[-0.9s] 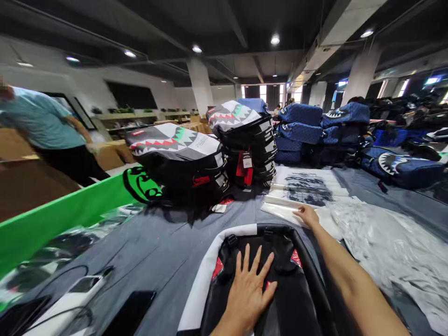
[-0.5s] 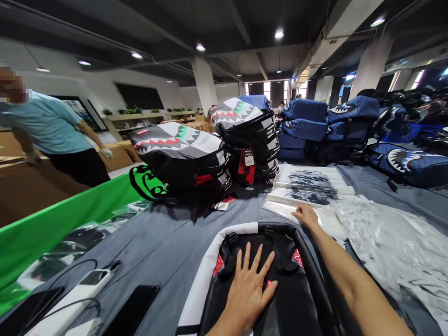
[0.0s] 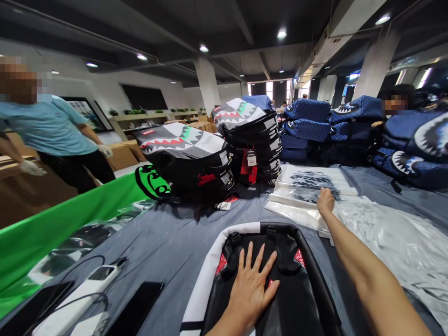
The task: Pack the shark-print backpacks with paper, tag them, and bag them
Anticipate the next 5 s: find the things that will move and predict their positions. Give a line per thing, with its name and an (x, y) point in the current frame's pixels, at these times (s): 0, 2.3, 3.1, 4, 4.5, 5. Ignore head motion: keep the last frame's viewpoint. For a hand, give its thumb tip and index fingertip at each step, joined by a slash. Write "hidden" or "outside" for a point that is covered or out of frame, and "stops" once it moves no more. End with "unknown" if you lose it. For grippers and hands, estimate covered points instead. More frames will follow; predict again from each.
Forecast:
black backpack with white trim: (260, 283) (260, 283) (260, 283) hidden hidden (258, 303)
clear plastic bag: (308, 189) (255, 212) (265, 218) hidden hidden (259, 321)
left hand: (275, 282)/(277, 252) (206, 213)/(207, 219) (223, 252)/(222, 253) unknown
right hand: (323, 190)/(318, 193) (298, 230)/(307, 227) (305, 253)/(300, 251) unknown

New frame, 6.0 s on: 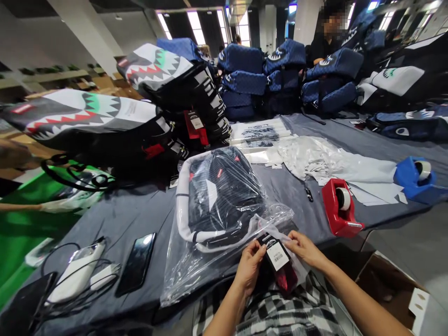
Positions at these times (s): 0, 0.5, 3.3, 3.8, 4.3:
clear plastic bag: (220, 217) (220, 217) (236, 200) (237, 227) (226, 226)
left hand: (268, 244)/(260, 252) (272, 246)/(266, 246) (180, 285)/(183, 279) (155, 309)/(158, 334) unknown
right hand: (283, 241)/(290, 244) (292, 241)/(297, 250) unknown

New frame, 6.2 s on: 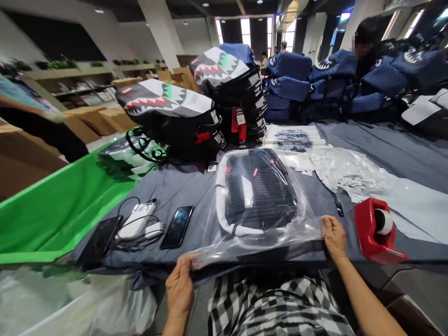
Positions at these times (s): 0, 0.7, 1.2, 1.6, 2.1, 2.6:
clear plastic bag: (258, 207) (259, 208) (257, 206) (257, 208) (252, 202) (249, 203)
right hand: (324, 217)/(320, 220) (326, 217)/(321, 222) (325, 216)/(320, 221) (349, 226)/(347, 228) (396, 240)/(390, 249) (374, 253)/(377, 270)

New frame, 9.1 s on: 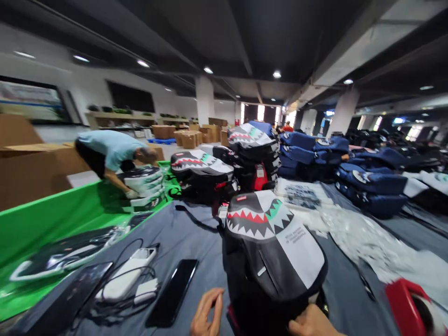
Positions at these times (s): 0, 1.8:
grey and white shark-print backpack: (274, 247) (316, 273)
left hand: (226, 297)/(230, 293) (281, 257)/(280, 250)
right hand: (285, 330)/(293, 333) (400, 274)/(392, 266)

